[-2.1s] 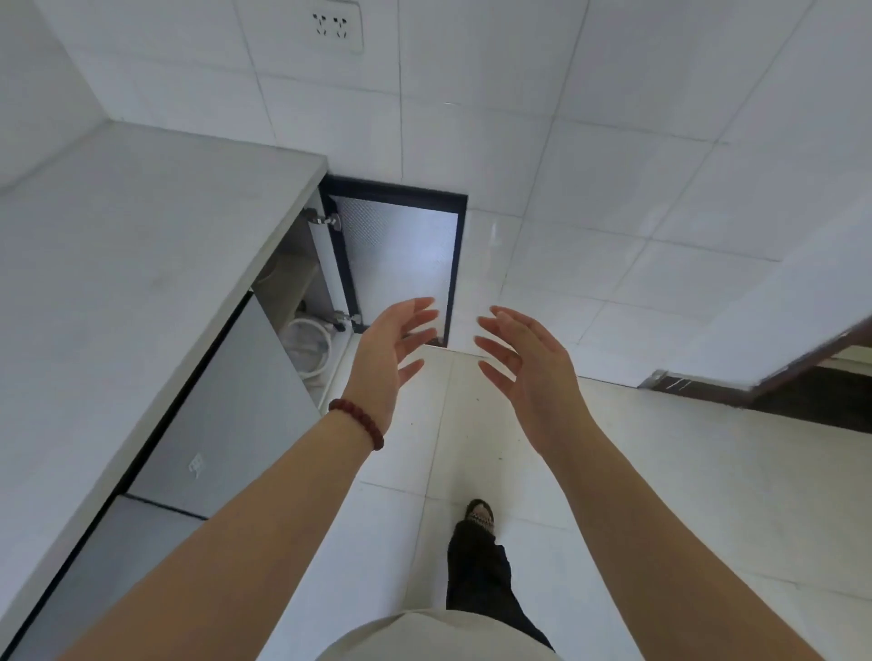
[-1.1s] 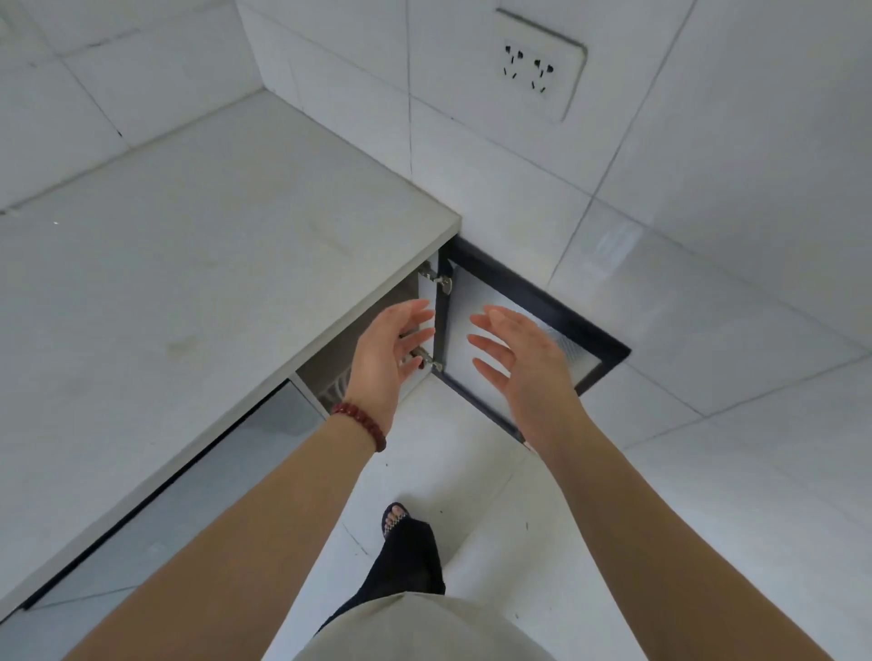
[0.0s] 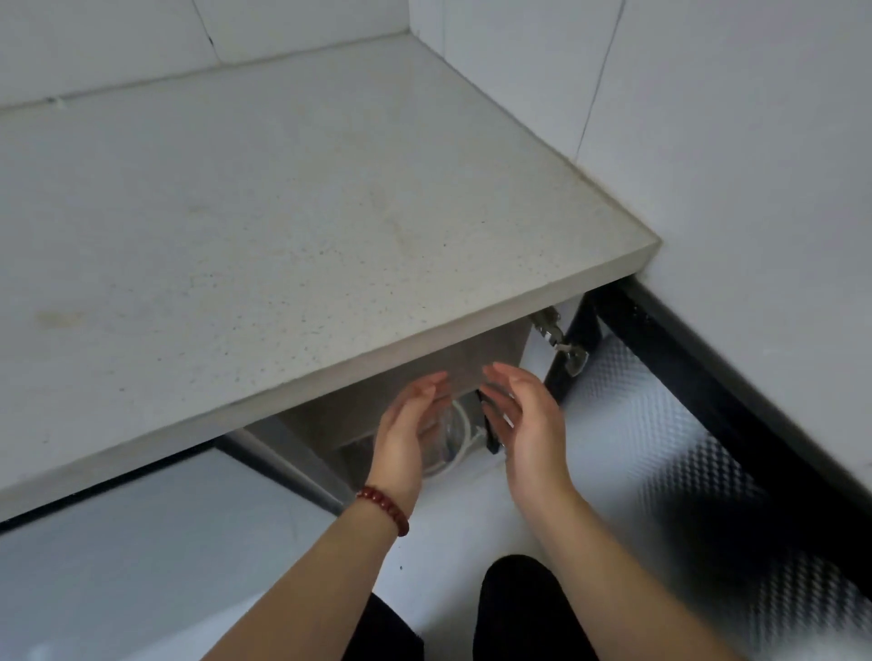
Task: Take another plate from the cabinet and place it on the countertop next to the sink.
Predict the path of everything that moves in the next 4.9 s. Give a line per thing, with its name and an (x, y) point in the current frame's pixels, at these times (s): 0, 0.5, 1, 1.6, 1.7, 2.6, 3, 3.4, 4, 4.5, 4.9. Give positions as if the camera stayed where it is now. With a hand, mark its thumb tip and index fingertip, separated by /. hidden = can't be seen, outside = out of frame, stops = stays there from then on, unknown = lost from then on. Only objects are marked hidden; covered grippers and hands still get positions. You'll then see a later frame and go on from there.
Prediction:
white plate with pink flower pattern: hidden (433, 330) (433, 330) (432, 317) (432, 316) (431, 377) (432, 378) (433, 384) (434, 384) (439, 396) (449, 414)
left hand: (428, 389)/(452, 374) (419, 377)/(435, 365) (386, 347)/(410, 341) (449, 363)/(446, 331) (450, 364)/(446, 331) (457, 433)/(448, 396) (445, 423)/(433, 389) (447, 432)/(435, 394) (365, 355)/(395, 360) (341, 374)/(376, 367) (324, 393)/(374, 394)
right hand: (506, 377)/(488, 362) (478, 377)/(463, 369) (495, 337)/(471, 327) (513, 357)/(485, 352) (518, 361)/(489, 357) (505, 375)/(479, 367) (498, 373)/(481, 364) (493, 376)/(480, 368) (489, 359)/(478, 354) (493, 366)/(485, 357) (510, 379)/(494, 378)

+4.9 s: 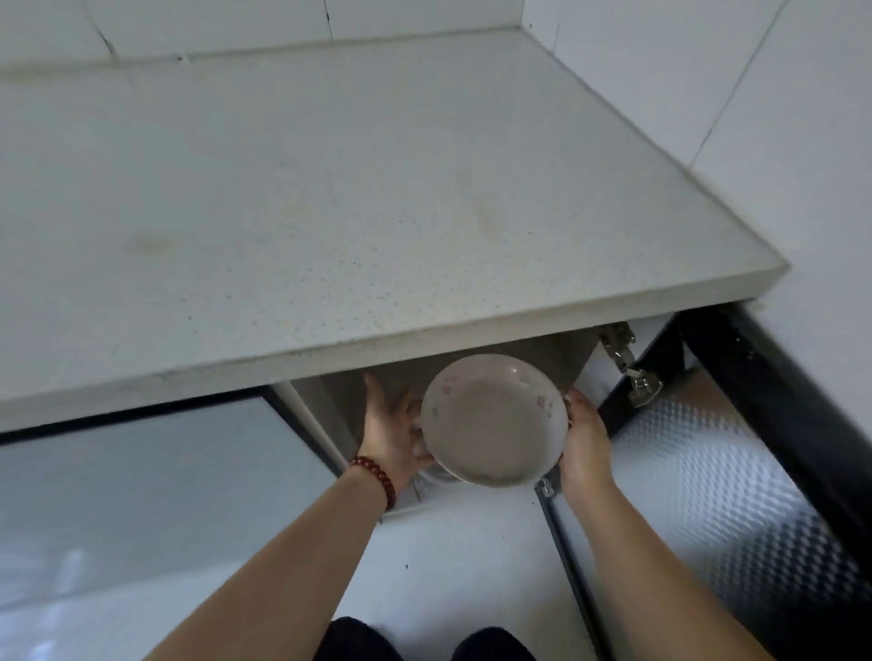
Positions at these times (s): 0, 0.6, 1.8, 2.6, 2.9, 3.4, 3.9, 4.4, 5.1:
white plate with pink flower pattern: (495, 420) outside hidden hidden hidden hidden hidden hidden hidden
left hand: (371, 371)/(418, 384) (92, 595)/(321, 545) unknown
right hand: (567, 397)/(547, 394) (789, 537)/(747, 525) unknown

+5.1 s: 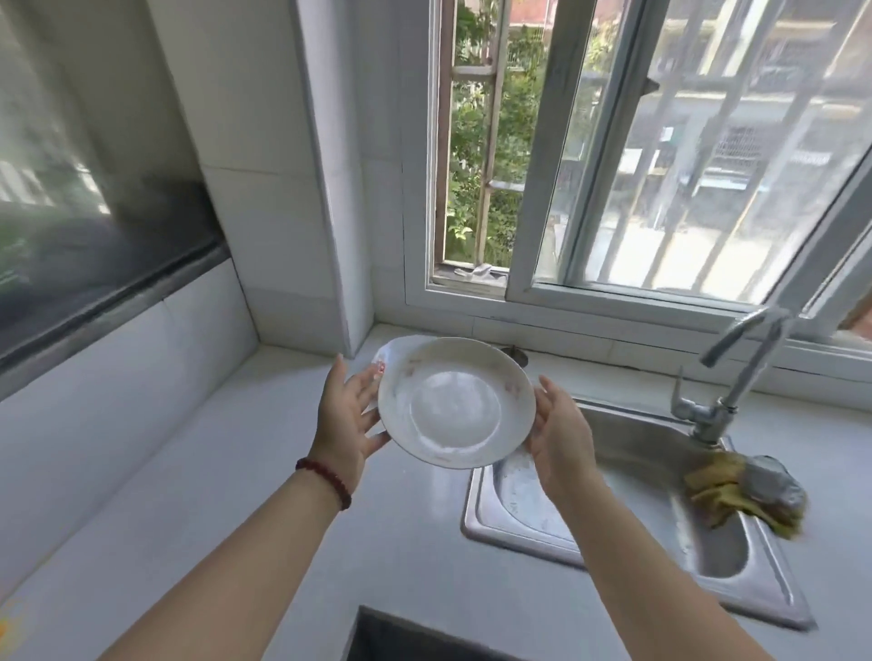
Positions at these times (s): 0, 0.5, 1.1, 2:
white plate with pink flower pattern: (456, 402) (442, 336) (420, 347) (417, 360)
left hand: (343, 355)/(385, 362) (373, 303)/(393, 315) (365, 329)/(387, 329) (368, 342)/(383, 345)
right hand: (540, 384)/(518, 387) (493, 321)/(480, 319) (457, 332)/(452, 330) (454, 348)/(459, 345)

